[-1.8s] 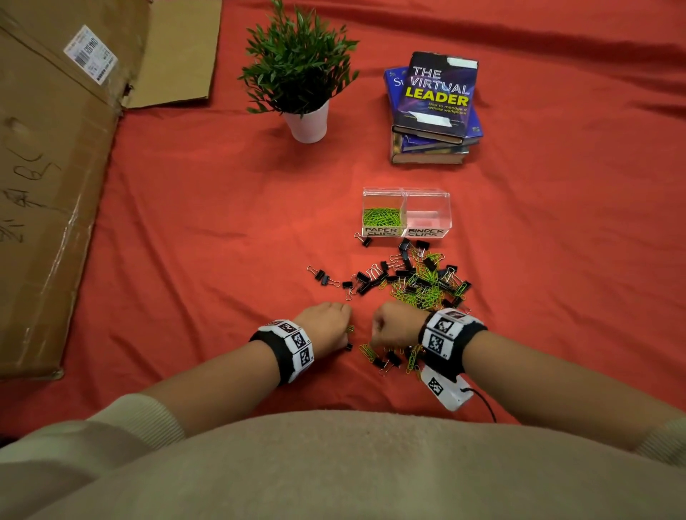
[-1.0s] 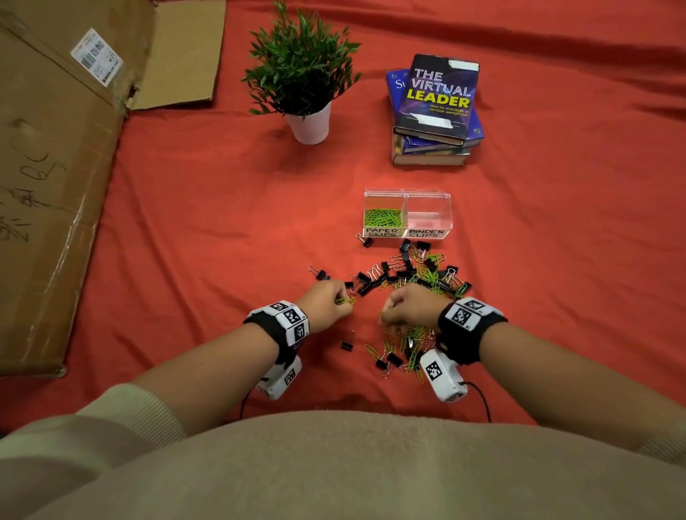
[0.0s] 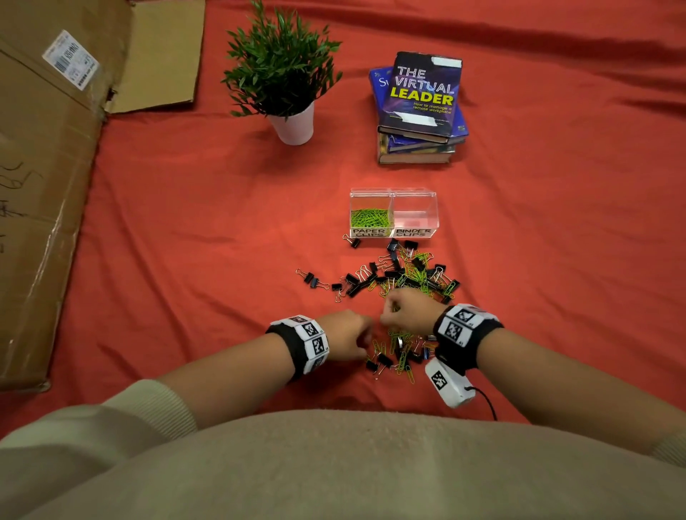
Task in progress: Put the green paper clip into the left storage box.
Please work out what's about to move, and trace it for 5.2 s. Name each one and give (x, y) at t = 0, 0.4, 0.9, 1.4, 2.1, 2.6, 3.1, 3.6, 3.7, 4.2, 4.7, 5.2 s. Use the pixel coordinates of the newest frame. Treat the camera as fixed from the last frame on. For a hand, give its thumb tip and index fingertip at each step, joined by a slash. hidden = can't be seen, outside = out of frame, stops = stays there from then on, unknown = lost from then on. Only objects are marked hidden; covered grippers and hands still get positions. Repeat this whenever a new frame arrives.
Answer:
black binder clip: (371, 366) (361, 351) (358, 346) (359, 313) (350, 298) stops
bunch of green paper clips: hidden hidden hidden hidden hidden hidden (401, 312) (427, 315) (429, 316) (420, 315) (411, 315) (411, 316)
left hand: (365, 350)/(365, 342) (356, 340)/(360, 334) (358, 350)/(354, 333) (360, 317)/(355, 312) (368, 355)/(358, 329) (366, 345)/(363, 336) (363, 323)/(366, 319) (385, 326)/(379, 335) (391, 341)/(382, 338) (380, 330)/(376, 328) (378, 318)/(380, 324) (393, 342)/(385, 335)
right hand: (383, 318)/(388, 319) (382, 330)/(378, 333) (376, 326)/(382, 336) (374, 320)/(378, 322) (389, 353)/(372, 345) (389, 354)/(387, 344) (394, 322)/(401, 318) (420, 310)/(413, 311) (428, 310)/(422, 310) (404, 367)/(399, 359) (408, 315)/(414, 315) (413, 355)/(403, 348)

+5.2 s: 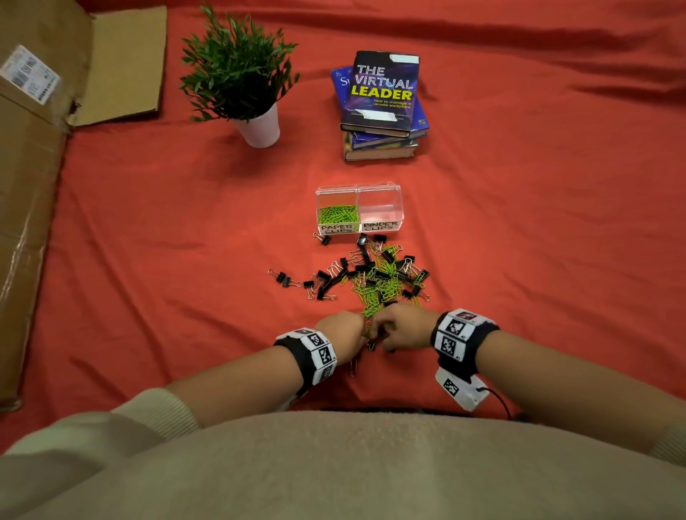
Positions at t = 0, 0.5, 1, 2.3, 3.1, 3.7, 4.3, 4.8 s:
bunch of green paper clips: (381, 307) (381, 308) (364, 297) (330, 204) hidden hidden hidden hidden
left hand: (365, 334)/(358, 328) (354, 317)/(348, 318) (344, 290)/(347, 288) (342, 297)/(366, 283) (334, 271)/(342, 253) (320, 258)/(325, 249) (319, 262)/(320, 257) (317, 255)/(318, 256)
right hand: (384, 345)/(375, 339) (378, 311)/(379, 314) (376, 310)/(365, 308) (344, 207)/(330, 204) (369, 270)/(359, 265) (357, 274)/(361, 266) (356, 280)/(356, 268) (378, 250)/(367, 253)

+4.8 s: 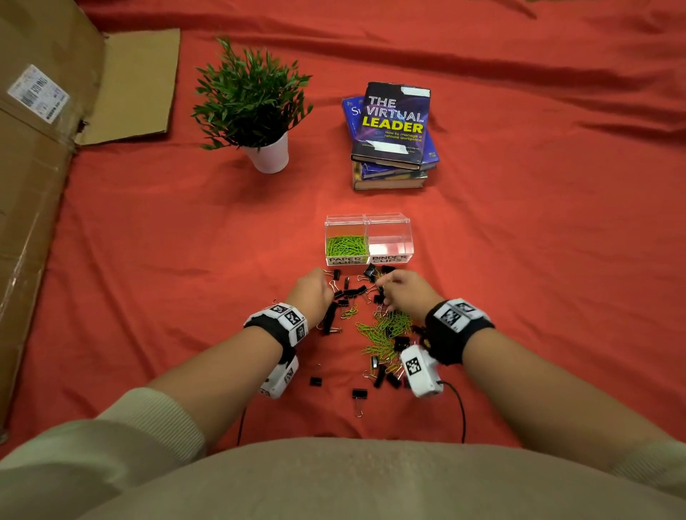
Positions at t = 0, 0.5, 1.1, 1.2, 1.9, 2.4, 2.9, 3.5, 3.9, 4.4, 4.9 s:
bunch of green paper clips: hidden hidden hidden hidden (393, 307) (402, 316) (397, 307) (391, 296) (407, 304) (410, 324) (393, 289)
left hand: (324, 287)/(326, 288) (339, 306)/(348, 298) (354, 304)/(347, 295) (347, 301)/(345, 295) (343, 302)/(357, 312) (364, 331)/(361, 322) (353, 314)/(359, 314) (369, 321)/(366, 317) (387, 335)/(380, 319) (369, 332)/(366, 316) (358, 330)/(358, 323)
right hand: (387, 285)/(376, 287) (391, 304)/(381, 304) (363, 331)/(371, 308) (365, 331)/(370, 314) (390, 310)/(388, 310) (393, 301)/(390, 311) (380, 334)/(372, 322) (390, 298)/(390, 305) (405, 300)/(399, 300) (402, 312)/(391, 321) (386, 349)/(387, 343)

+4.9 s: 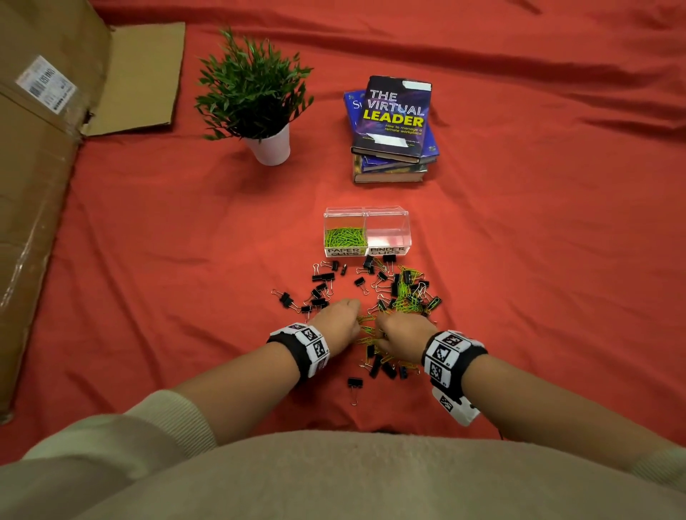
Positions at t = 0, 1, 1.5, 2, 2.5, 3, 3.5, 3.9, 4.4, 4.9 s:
bunch of green paper clips: (389, 280) (358, 215) hidden hidden hidden hidden hidden hidden hidden hidden
left hand: (354, 320)/(355, 314) (335, 257)/(339, 254) (356, 318)/(355, 310) (358, 312)/(360, 304) (375, 324)/(373, 311) (359, 317)/(367, 310) (356, 301)/(361, 301) (363, 290)/(360, 306) (363, 313)/(358, 314) (361, 322)/(356, 319)
right hand: (382, 339)/(383, 333) (358, 222)/(361, 229) (360, 251)/(357, 255) (384, 309)/(387, 315) (404, 309)/(397, 306) (395, 321)/(396, 313) (394, 300)/(388, 301) (395, 285)/(397, 302) (385, 324)/(390, 321) (400, 295)/(400, 293)

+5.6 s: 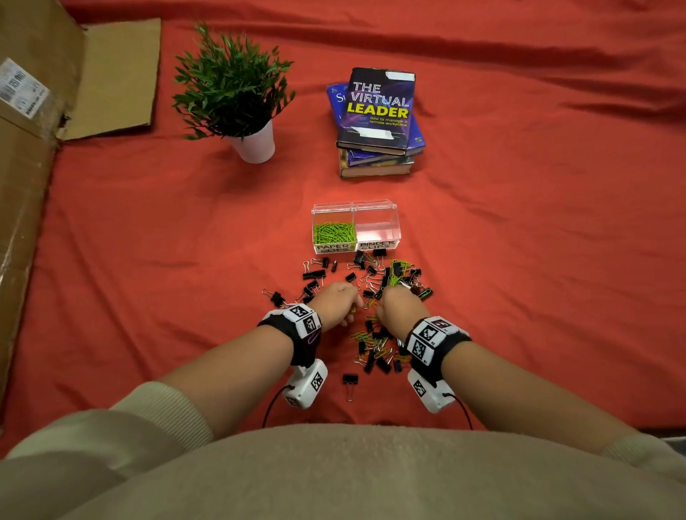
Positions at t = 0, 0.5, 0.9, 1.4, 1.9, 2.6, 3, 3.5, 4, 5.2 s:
bunch of green paper clips: (387, 303) (384, 308) (379, 298) (372, 285) (365, 272) hidden hidden hidden hidden hidden
bunch of green paper clips: hidden hidden hidden (354, 332) (346, 290) (334, 229) (353, 238) hidden hidden hidden
left hand: (353, 294)/(361, 305) (368, 333)/(356, 324) (355, 330)/(350, 321) (355, 331)/(344, 320) (347, 333)/(343, 318) (332, 233)/(329, 229) (353, 240)/(352, 230) (352, 294)/(350, 282) (349, 298)/(349, 289) (361, 332)/(360, 326)
right hand: (382, 306)/(385, 309) (386, 301)/(378, 308) (381, 321)/(385, 319) (376, 317)/(378, 316) (363, 270)/(365, 275) (369, 240)/(360, 241) (384, 296)/(387, 289) (386, 304)/(387, 310) (392, 305)/(402, 308) (394, 291)/(388, 298)

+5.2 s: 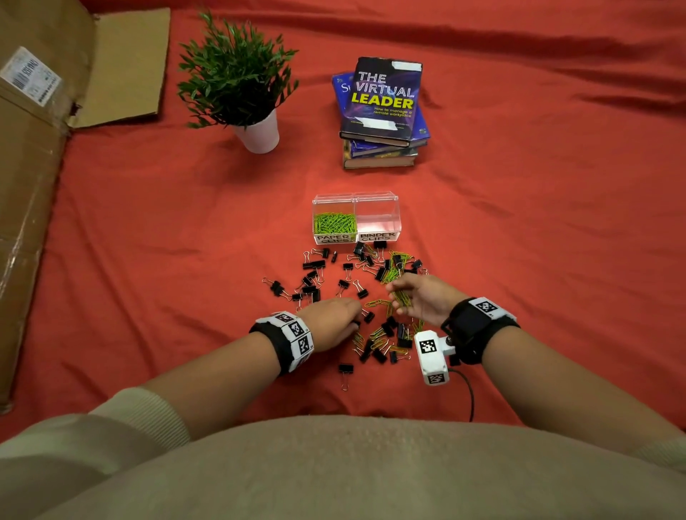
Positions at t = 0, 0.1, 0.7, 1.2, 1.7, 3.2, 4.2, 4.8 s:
bunch of green paper clips: (403, 297) (401, 306) hidden hidden (391, 302) hidden hidden (446, 299)
left hand: (358, 323)/(357, 316) (354, 308)/(355, 302) (360, 340)/(360, 326) (348, 327)/(355, 318) (342, 335)/(352, 325) (357, 310)/(352, 311) (366, 302)/(365, 291) (349, 270)/(359, 283)
right hand: (392, 282)/(386, 289) (382, 299)/(383, 306) (398, 305)/(395, 304) (382, 340)/(379, 332) (389, 302)/(388, 307) (387, 313)/(388, 310) (386, 308)/(394, 310) (438, 293)/(428, 293)

